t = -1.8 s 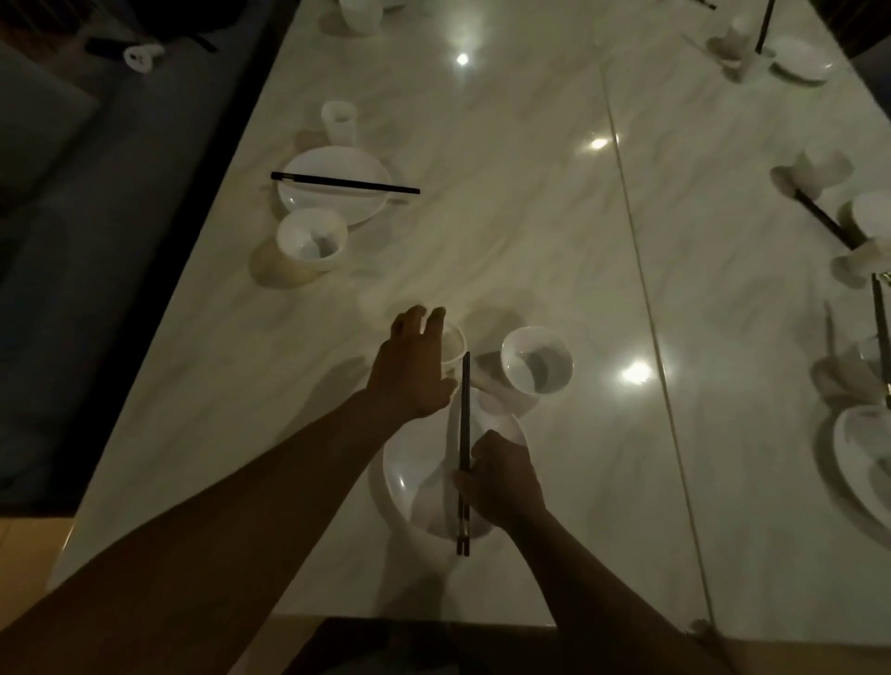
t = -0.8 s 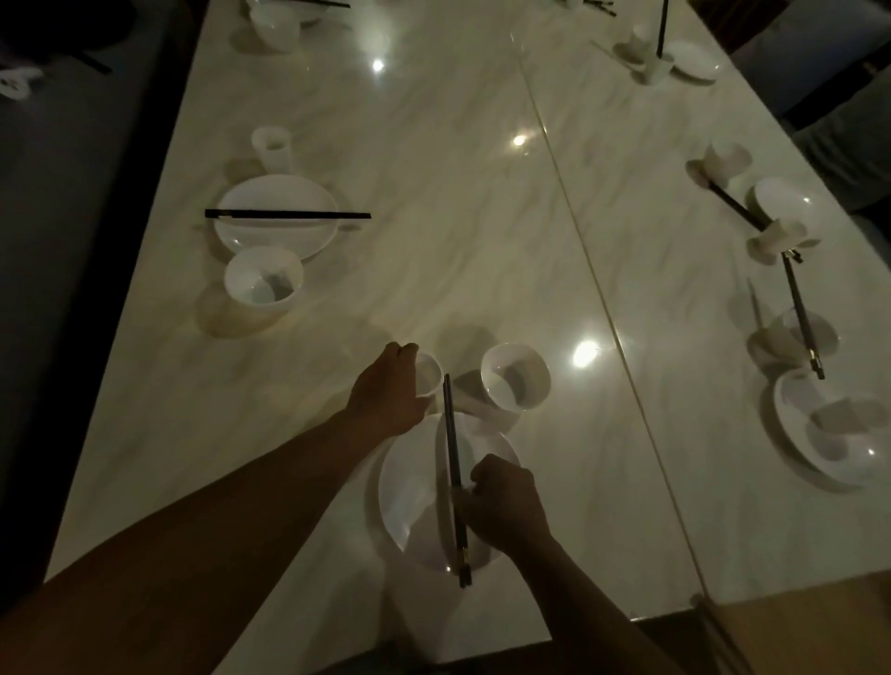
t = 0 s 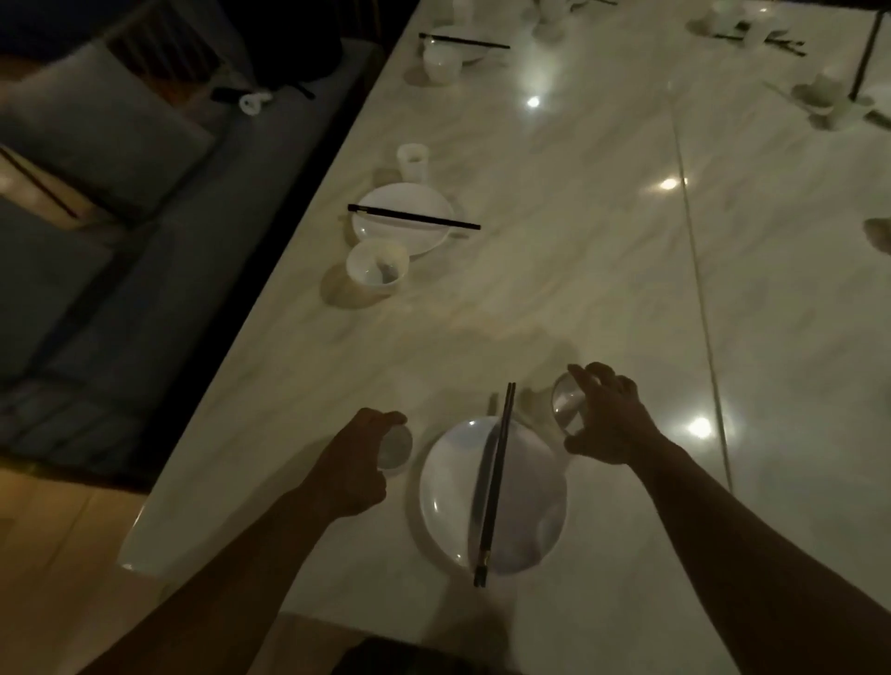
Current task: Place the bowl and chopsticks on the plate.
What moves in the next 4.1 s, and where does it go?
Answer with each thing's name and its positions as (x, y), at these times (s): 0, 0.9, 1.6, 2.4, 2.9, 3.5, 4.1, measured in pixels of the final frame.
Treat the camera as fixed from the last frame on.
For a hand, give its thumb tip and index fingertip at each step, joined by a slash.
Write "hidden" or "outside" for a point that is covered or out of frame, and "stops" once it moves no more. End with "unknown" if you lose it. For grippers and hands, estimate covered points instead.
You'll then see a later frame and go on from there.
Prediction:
small white cup: (393, 447) (385, 456) (385, 460) (389, 463) (382, 470) stops
white bowl: (575, 404) (618, 516) (620, 520) (619, 522) (611, 522) stops
left hand: (379, 476)/(399, 416) (402, 486)/(368, 423) (404, 499)/(373, 435) (421, 494)/(373, 418) (576, 447)/(568, 411) (875, 522)/(850, 483) outside
right hand: (561, 450)/(572, 365) (588, 564)/(628, 490) (589, 571)/(625, 498) (590, 571)/(626, 497) (749, 598)/(758, 581) outside outside

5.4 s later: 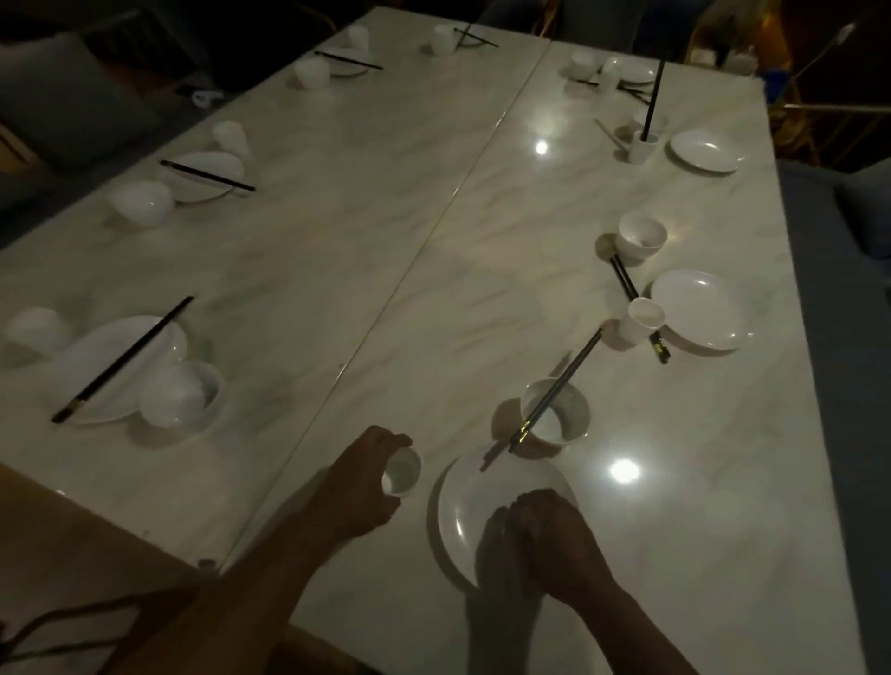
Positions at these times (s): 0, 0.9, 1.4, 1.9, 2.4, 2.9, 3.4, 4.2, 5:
small white cup: (398, 472) (414, 478) (409, 486) (409, 486) (409, 486) (409, 486) (409, 486) (440, 461) (414, 477)
white bowl: (554, 413) (554, 413) (554, 413) (554, 413) (554, 413) (554, 413) (548, 410) (619, 501) (628, 574)
black chopstick with gold band: (554, 388) (554, 388) (554, 388) (552, 388) (492, 357) (464, 372) stops
black chopstick with gold band: (558, 391) (558, 391) (558, 391) (555, 391) (501, 361) (481, 379) stops
left hand: (402, 503)/(407, 443) (425, 518)/(439, 439) (506, 397)/(510, 386) (542, 397)/(543, 397) (480, 367)/(483, 364) (465, 383)/(460, 384) (464, 382)/(459, 380) (467, 485)/(444, 428) (432, 510)/(410, 443)
right hand: (517, 531)/(510, 523) (591, 499)/(586, 492) (564, 411)/(568, 407) (557, 403)/(554, 398) (502, 362)/(500, 367) (479, 382)/(482, 386) (515, 416)/(517, 364) (601, 546)/(617, 449) (592, 628)/(638, 542)

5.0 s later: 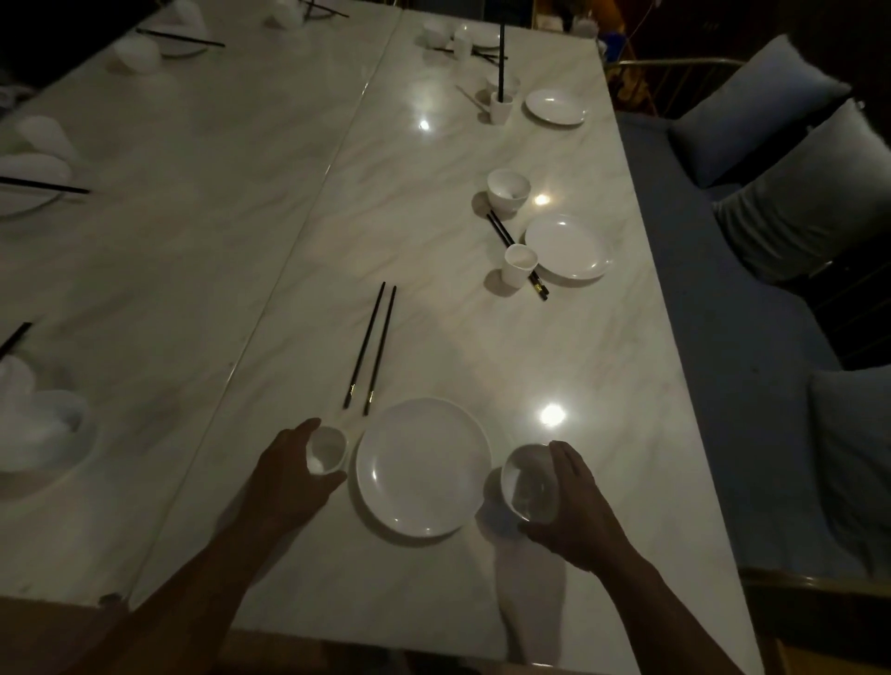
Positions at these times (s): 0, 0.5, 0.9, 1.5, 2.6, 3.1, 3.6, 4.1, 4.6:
black chopstick with gold band: (365, 345) (365, 345) (365, 345) (365, 345) (381, 370) (399, 436) (399, 450) (418, 461) (424, 460)
black chopstick with gold band: (380, 351) (380, 351) (380, 351) (381, 349) (440, 435) (435, 462) stops
left hand: (347, 475)/(314, 419) (350, 483)/(318, 424) (358, 467)/(315, 416) (353, 349)/(342, 344) (388, 375)/(378, 367) (404, 440)/(394, 429) (405, 449)/(396, 439) (428, 463)/(422, 453) (450, 452)/(427, 443)
right hand: (511, 536)/(540, 455) (510, 532)/(537, 456) (493, 441)/(508, 412) (376, 347)/(392, 351) (430, 441)/(441, 430) (426, 468)/(434, 461) (426, 466)/(432, 461) (494, 422)/(495, 411) (540, 433)/(540, 421)

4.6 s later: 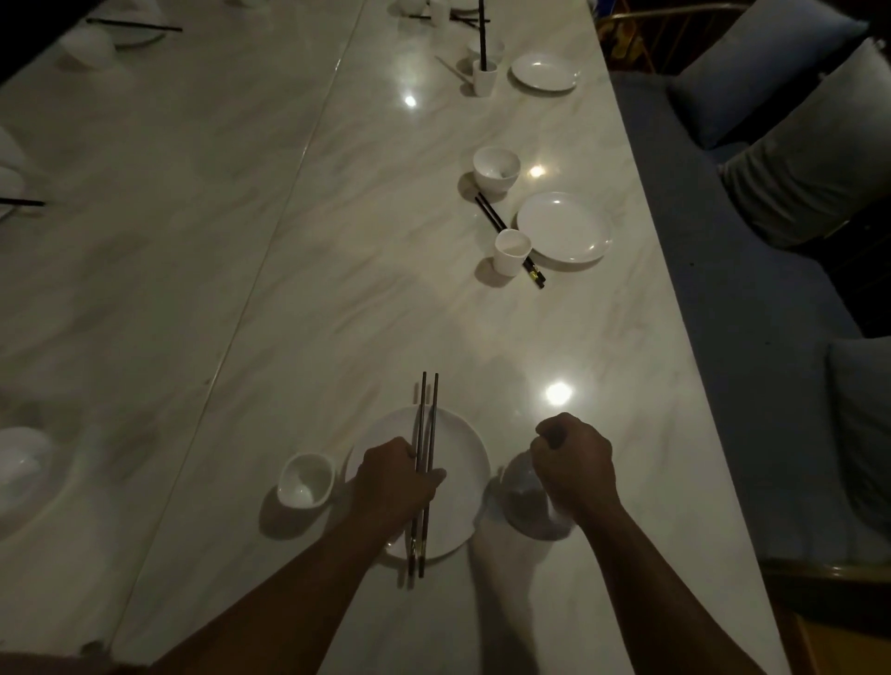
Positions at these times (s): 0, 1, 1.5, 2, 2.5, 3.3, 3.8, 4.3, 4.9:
black chopstick with gold band: (429, 475) (424, 476) (425, 478) (413, 487) stops
left hand: (444, 467)/(420, 458) (431, 470)/(417, 458) (433, 466)/(414, 451) (469, 409)/(458, 400) (585, 435)/(573, 423) (549, 403)/(534, 391) (549, 308)/(530, 299) (554, 264)/(514, 250) (541, 247)/(496, 237)
right hand: (541, 441)/(541, 427) (573, 463)/(561, 457) (571, 464)/(565, 475) (627, 467)/(619, 455) (669, 433)/(666, 433) (604, 323)/(598, 327) (562, 227)/(565, 239) (571, 203)/(561, 207) (527, 184)/(478, 164)

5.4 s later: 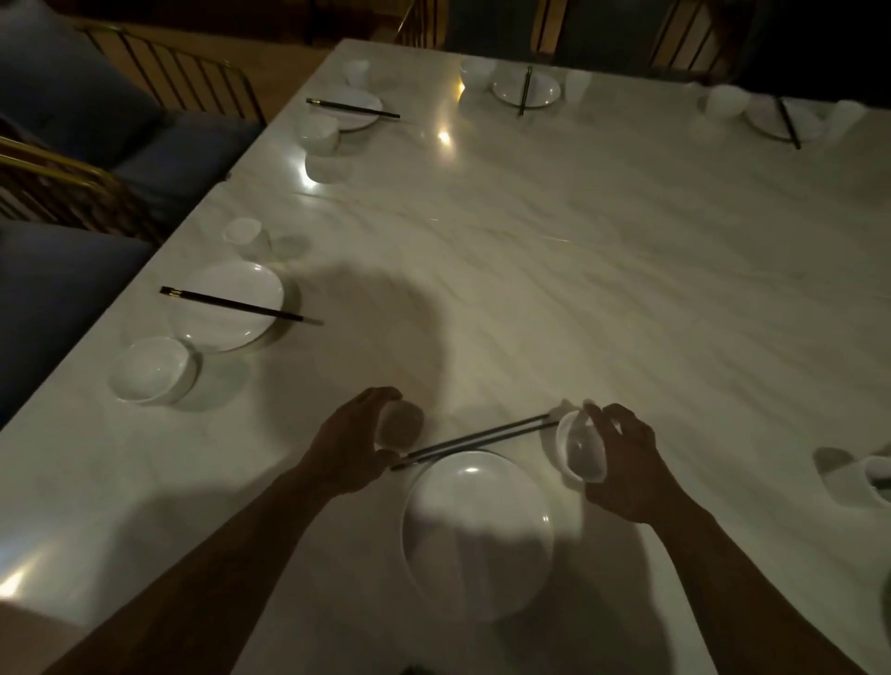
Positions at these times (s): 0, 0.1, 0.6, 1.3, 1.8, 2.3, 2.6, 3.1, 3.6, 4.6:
small white cup: (398, 426) (385, 443) (367, 505) stops
white bowl: (582, 445) (587, 456) (598, 537) (596, 564) stops
black chopstick with gold band: (475, 437) (475, 437) (475, 437) (475, 437) (475, 437) (475, 437) (475, 437) (485, 431) (474, 417) (471, 514)
black chopstick with gold band: (480, 444) (480, 444) (480, 444) (480, 444) (480, 444) (480, 444) (480, 444) (495, 438) (487, 442) (565, 456)
left hand: (399, 459)/(396, 395) (387, 478)/(384, 412) (368, 548)/(365, 472) (367, 552)/(362, 476) (370, 553)/(362, 477) (398, 474)/(388, 446) (438, 424)/(439, 415) (491, 426)/(481, 418) (481, 416)/(477, 408) (484, 482)/(479, 473)
right hand: (580, 497)/(591, 404) (585, 508)/(598, 412) (592, 594)/(612, 487) (585, 621)/(617, 510) (584, 624)/(616, 512) (594, 511)/(603, 485) (558, 463)/(553, 462) (527, 438)/(529, 451) (507, 416)/(520, 428) (564, 433)/(559, 419)

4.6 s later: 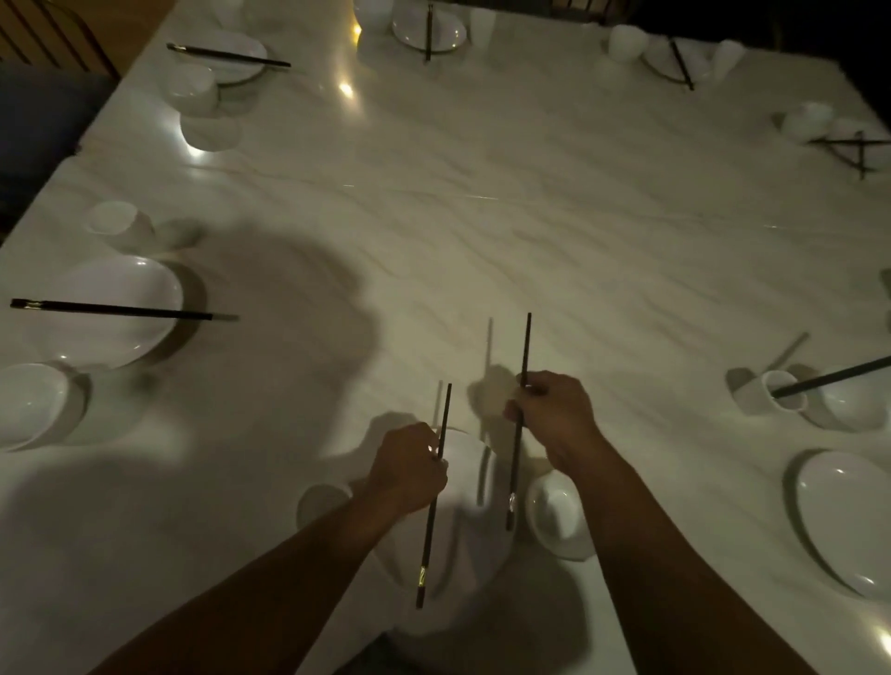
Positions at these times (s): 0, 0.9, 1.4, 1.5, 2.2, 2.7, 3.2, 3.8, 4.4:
black chopstick with gold band: (519, 422) (474, 485) (456, 498) (451, 499) stops
left hand: (443, 461)/(437, 452) (447, 462)/(436, 451) (423, 438)/(416, 422) (409, 429)/(402, 411) (377, 450)/(374, 430) (367, 475)/(362, 456) (369, 472)/(362, 454) (369, 484)/(352, 487) (365, 490)/(343, 497)
right hand: (516, 399)/(509, 386) (470, 453)/(473, 457) (453, 469)/(455, 460) (457, 473)/(456, 456) (413, 489)/(435, 493) (425, 496)/(443, 489) (435, 494)/(445, 490) (473, 467)/(480, 464) (605, 492)/(587, 474)

